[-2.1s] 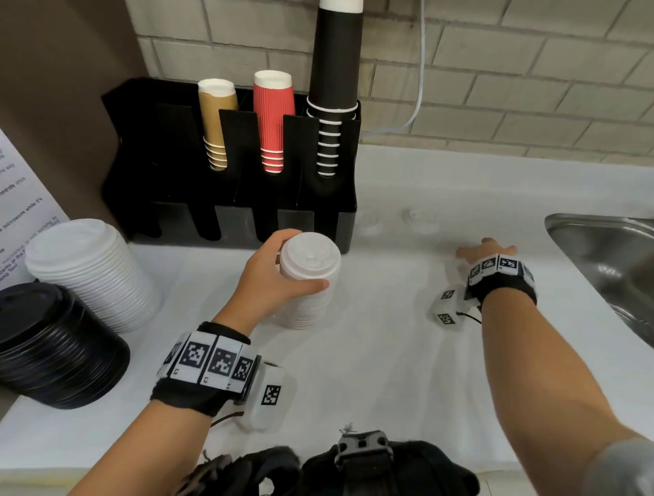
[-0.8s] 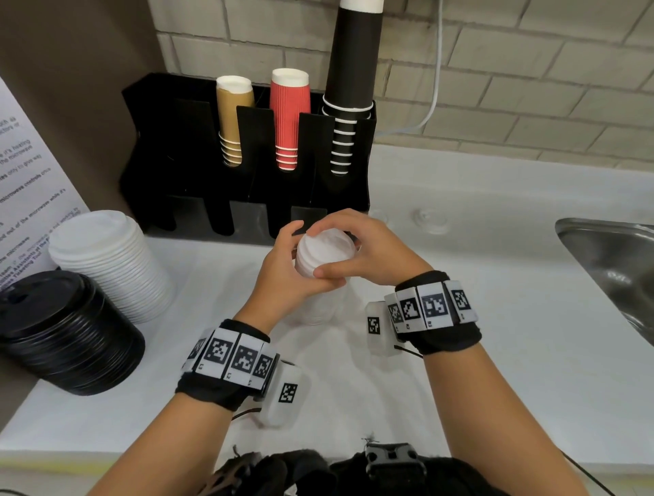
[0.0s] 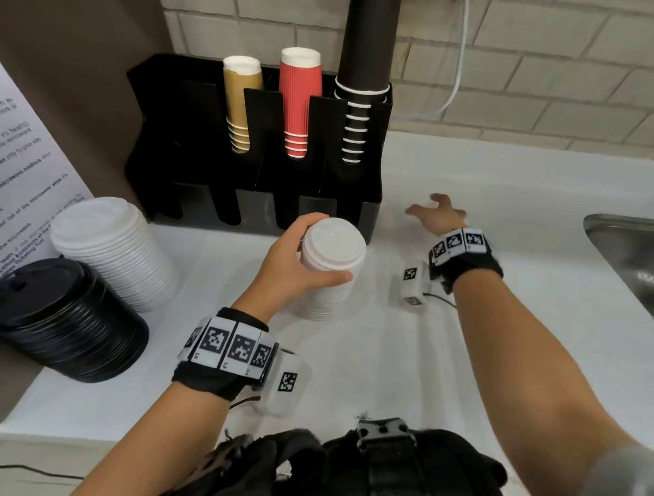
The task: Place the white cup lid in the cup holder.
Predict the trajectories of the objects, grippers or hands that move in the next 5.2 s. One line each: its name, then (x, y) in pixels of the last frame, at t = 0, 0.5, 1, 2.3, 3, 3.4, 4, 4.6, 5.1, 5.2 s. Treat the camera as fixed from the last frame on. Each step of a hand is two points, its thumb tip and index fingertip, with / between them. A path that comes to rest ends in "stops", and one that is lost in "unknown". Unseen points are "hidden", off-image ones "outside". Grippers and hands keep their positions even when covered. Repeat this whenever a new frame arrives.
tall stack of small white lids: (329, 271) (326, 269) (321, 268) (323, 267) (323, 267) (321, 267) (320, 265) (337, 257) (358, 241) (357, 240)
small white cup lid: hidden hidden (392, 189) (327, 239) (328, 237) hidden hidden hidden hidden hidden
small white cup lid: hidden hidden hidden hidden (397, 224) (332, 216) (323, 235) (345, 217) (368, 199) (367, 200)
left hand: (347, 274)/(328, 219) (344, 273)/(326, 219) (335, 270)/(315, 218) (342, 268)/(322, 216) (342, 269)/(323, 217) (346, 270)/(326, 216) (346, 272)/(321, 218) (316, 219)/(325, 256) (326, 228)/(344, 254) (318, 226)/(330, 248)
right hand: (406, 208)/(428, 200) (425, 230)/(445, 227) (395, 177)/(390, 177) (392, 203)/(396, 195) (389, 217)/(409, 209) (335, 230)/(337, 203) (323, 258)/(318, 222) (347, 233)/(337, 193) (351, 223)/(360, 182) (349, 226)/(359, 180)

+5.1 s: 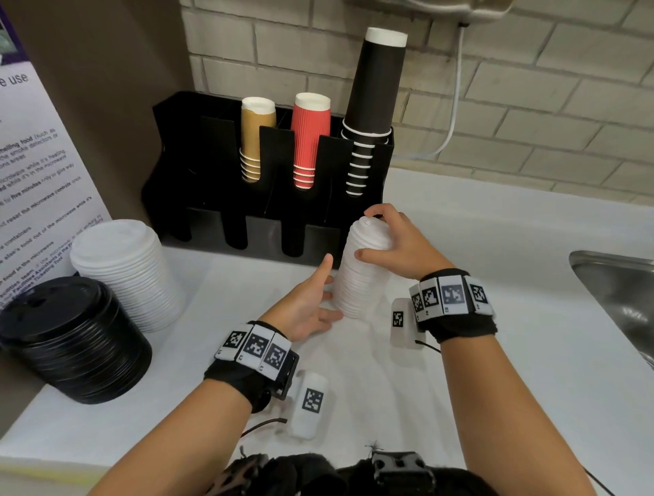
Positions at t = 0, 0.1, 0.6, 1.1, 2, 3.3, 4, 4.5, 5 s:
tall stack of small white lids: (362, 269) (361, 268) (360, 265) (368, 250) (368, 250) (368, 250) (357, 260) (350, 267) (336, 252)
short bunch of white lids: hidden hidden hidden (248, 229) (216, 260) (229, 218) (222, 229) stops
left hand: (331, 256)/(346, 281) (324, 254)/(333, 275) (282, 242)/(298, 252) (216, 205)/(270, 206) (189, 219)/(247, 223) (211, 244)/(236, 259) (212, 245)/(234, 257) (235, 244)/(255, 256) (243, 225)/(269, 221)
right hand: (355, 252)/(364, 215) (353, 255)/(363, 213) (355, 245)/(366, 205) (233, 259)/(225, 199) (213, 280)/(207, 226) (237, 227)/(239, 197) (283, 188)/(298, 174) (343, 252)/(371, 227) (277, 234)/(303, 194)

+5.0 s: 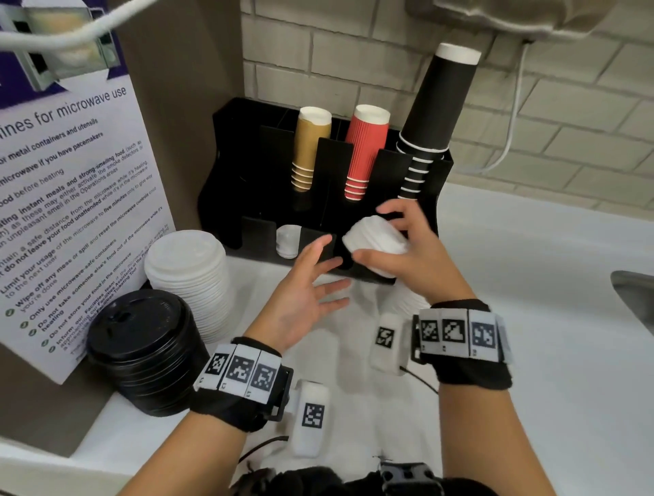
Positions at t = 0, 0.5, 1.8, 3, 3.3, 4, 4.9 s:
short bunch of white lids: (375, 241) (311, 275) (314, 275) (282, 215) (280, 229) (290, 229) (290, 229)
left hand: (320, 243)/(335, 236) (295, 239)/(321, 240) (299, 243)/(317, 242) (278, 257)/(299, 269) (269, 257)/(293, 267) (279, 252)/(302, 263) (363, 281)/(335, 231)
right hand: (354, 253)/(378, 213) (310, 284)/(305, 239) (304, 304)/(302, 244) (288, 240)/(284, 196) (290, 252)/(279, 208) (378, 235)/(391, 225) (351, 251)/(369, 232)

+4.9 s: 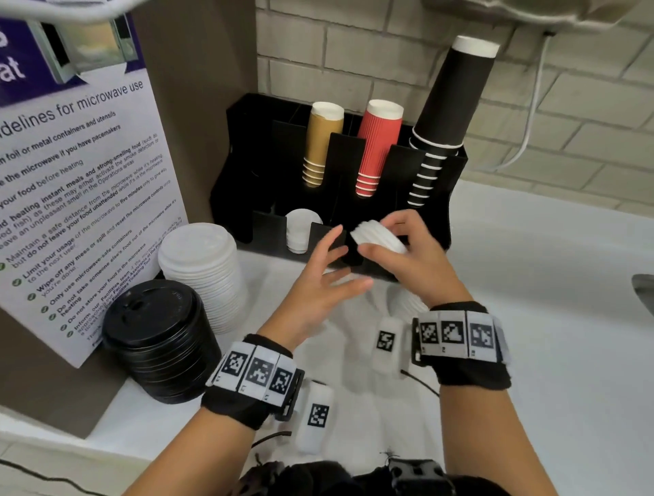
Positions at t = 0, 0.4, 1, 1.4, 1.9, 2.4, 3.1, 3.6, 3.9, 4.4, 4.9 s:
tall stack of small white lids: (407, 301) (407, 301) (407, 301) (407, 301) (407, 301) (407, 301) (419, 295) (411, 304) stops
short bunch of white lids: (378, 240) (348, 253) (341, 255) (308, 182) (292, 217) (304, 215) stops
short bunch of white lids: hidden hidden hidden hidden hidden hidden hidden (388, 253) (351, 256) (337, 269) (330, 263)
left hand: (372, 276)/(345, 226) (359, 273)/(332, 223) (355, 277)/(327, 221) (319, 266)/(318, 260) (311, 264)/(312, 260) (314, 262)/(316, 258) (331, 267)/(334, 264) (382, 288)/(358, 228) (368, 276)/(341, 217) (379, 304)/(343, 229) (377, 302)/(337, 232)
right hand: (360, 247)/(379, 227) (345, 236)/(333, 215) (332, 268)/(333, 227) (298, 203)/(307, 161) (297, 241)/(295, 201) (298, 223)/(309, 186) (407, 286)/(437, 262) (373, 256)/(389, 224) (357, 256)/(355, 223) (333, 286)/(334, 244) (316, 284)/(326, 240)

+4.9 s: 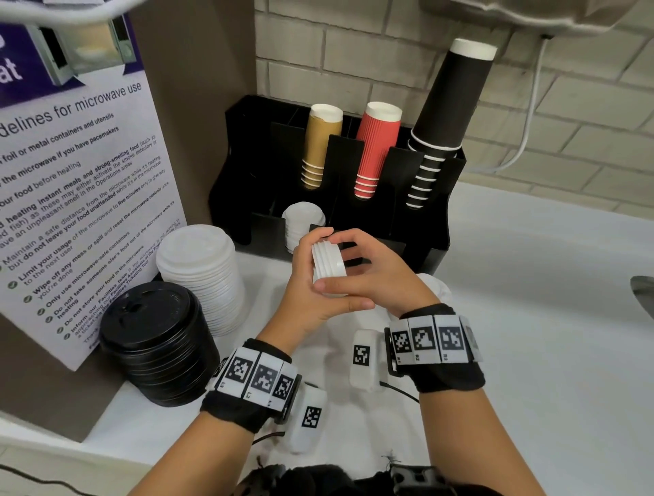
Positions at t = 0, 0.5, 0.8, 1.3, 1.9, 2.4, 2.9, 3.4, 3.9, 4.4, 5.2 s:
tall stack of small white lids: (432, 292) (432, 292) (432, 292) (422, 296) (412, 299) (416, 299) (395, 309) (395, 309) (395, 309) (403, 306) (413, 303)
short bunch of white lids: (328, 265) (322, 181) (294, 203) (293, 209) (302, 207) (302, 207) (302, 207) (302, 207) (302, 207) hidden hidden
short bunch of white lids: hidden hidden hidden hidden hidden (421, 276) (348, 260) (333, 250) (302, 187) (294, 199) (309, 199)
left hand: (376, 304)/(335, 233) (331, 270)/(311, 238) (323, 276)/(316, 260) (318, 273)/(312, 257) (328, 272)/(328, 257) (335, 275)/(333, 257) (363, 292)/(338, 226) (348, 285)/(316, 223) (308, 264)/(304, 246) (301, 260)/(299, 244) (312, 267)/(313, 251)
right hand: (315, 286)/(325, 242) (309, 201)/(324, 159) (299, 226)/(295, 187) (300, 237)/(297, 196) (402, 294)/(435, 267) (404, 293)/(430, 264) (337, 273)/(339, 234) (322, 261)/(328, 225) (292, 206)/(305, 174) (293, 225)/(301, 190) (399, 298)/(432, 272)

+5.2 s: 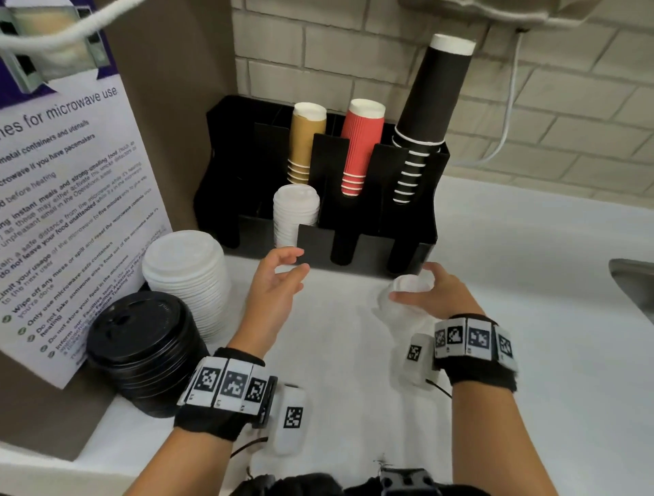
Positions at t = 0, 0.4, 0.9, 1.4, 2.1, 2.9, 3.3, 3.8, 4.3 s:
short bunch of white lids: hidden (409, 286) (341, 269) (345, 274) (334, 263) (288, 191) (282, 194) (295, 188) (295, 188)
left hand: (303, 268)/(303, 252) (310, 273)/(310, 258) (352, 299)/(328, 233) (351, 298)/(333, 239) (348, 294)/(325, 235) (297, 263)/(295, 247) (299, 261)/(296, 245) (303, 264)/(302, 249) (314, 266)/(315, 251)
right hand: (391, 294)/(421, 266) (391, 303)/(417, 273) (326, 285)/(330, 242) (340, 284)/(336, 245) (324, 283)/(324, 238) (287, 207)/(278, 170) (288, 216)/(277, 175) (418, 261)/(425, 262) (386, 327)/(397, 286)

